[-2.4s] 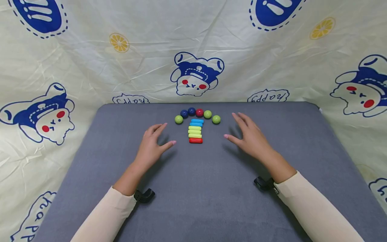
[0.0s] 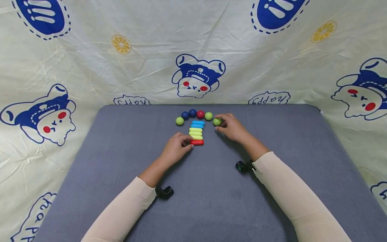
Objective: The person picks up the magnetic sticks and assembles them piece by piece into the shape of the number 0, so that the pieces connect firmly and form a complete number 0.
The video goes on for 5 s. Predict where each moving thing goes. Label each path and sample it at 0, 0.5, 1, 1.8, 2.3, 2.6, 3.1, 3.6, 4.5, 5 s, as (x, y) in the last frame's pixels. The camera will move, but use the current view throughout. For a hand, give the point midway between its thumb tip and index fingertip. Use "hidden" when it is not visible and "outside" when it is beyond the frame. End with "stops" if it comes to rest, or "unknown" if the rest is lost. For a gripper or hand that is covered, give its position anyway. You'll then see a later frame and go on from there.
red magnetic stick: (197, 143) (197, 143) (197, 143) (197, 147) (199, 148) stops
green magnetic ball: (217, 122) (218, 128) (216, 135) (214, 144) (212, 148) stops
left hand: (200, 142) (201, 143) (201, 143) (201, 146) (203, 148) (203, 148) (203, 149) (199, 142) (187, 123) (185, 120)
right hand: (222, 123) (223, 127) (222, 134) (219, 143) (218, 146) stops

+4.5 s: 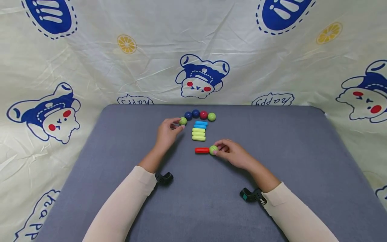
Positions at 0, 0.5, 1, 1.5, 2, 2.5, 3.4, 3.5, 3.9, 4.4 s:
green magnetic ball: (183, 121) (183, 121) (183, 121) (183, 121) (182, 123) (182, 126) (181, 134) (181, 135) (182, 140) (183, 147)
left hand: (190, 123) (188, 121) (189, 119) (190, 120) (189, 122) (189, 125) (189, 133) (189, 133) (189, 139) (191, 146)

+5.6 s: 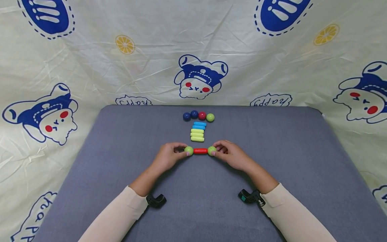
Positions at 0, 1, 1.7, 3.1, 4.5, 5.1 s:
yellow-green magnetic stick: (197, 139) (197, 139) (198, 139) (192, 136) (187, 153) (187, 160)
left hand: (196, 150) (197, 140) (201, 138) (195, 137) (194, 144) (195, 147)

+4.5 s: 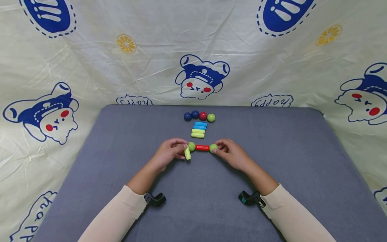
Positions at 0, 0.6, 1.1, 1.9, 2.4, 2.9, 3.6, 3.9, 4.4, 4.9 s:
right hand: (220, 147) (220, 146) (220, 146) (220, 146) (220, 146) (222, 139) (223, 129) (223, 125) (220, 119) (219, 117)

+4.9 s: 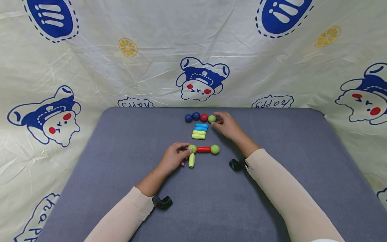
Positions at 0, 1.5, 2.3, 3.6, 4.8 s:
green magnetic ball: (212, 119) (214, 120) (211, 134) (198, 171) (191, 172)
right hand: (219, 118) (221, 120) (217, 133) (205, 170) (200, 170)

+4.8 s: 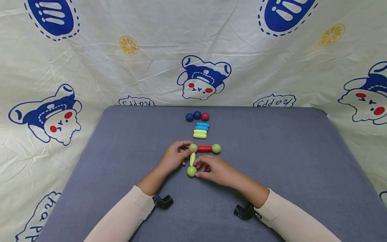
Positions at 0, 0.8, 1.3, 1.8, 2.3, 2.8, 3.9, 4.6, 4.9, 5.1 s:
red magnetic stick: (205, 149) (205, 149) (205, 149) (205, 149) (205, 149) (205, 149) (206, 144) (205, 140) stops
green magnetic ball: (216, 149) (216, 149) (217, 149) (217, 149) (217, 149) (217, 149) (217, 144) (216, 139) stops
green magnetic ball: (193, 148) (193, 149) (193, 148) (194, 149) (194, 149) (194, 149) (194, 144) (193, 139) stops
yellow-green magnetic stick: (192, 159) (192, 159) (192, 159) (192, 159) (192, 159) (192, 159) (193, 154) (193, 148) stops
green magnetic ball: (192, 171) (192, 172) (192, 172) (192, 172) (192, 172) (192, 172) (193, 165) (192, 160) stops
yellow-green magnetic stick: (200, 136) (200, 136) (200, 136) (200, 136) (200, 136) (200, 137) (185, 139) (185, 160) (186, 171) (188, 174)
left hand: (201, 146) (201, 147) (201, 145) (201, 136) (203, 136) (203, 138) (192, 131) (193, 148) (195, 156) (197, 160)
right hand: (201, 170) (214, 148) (218, 147) (218, 148) (217, 148) (216, 149) (216, 143) (216, 139) stops

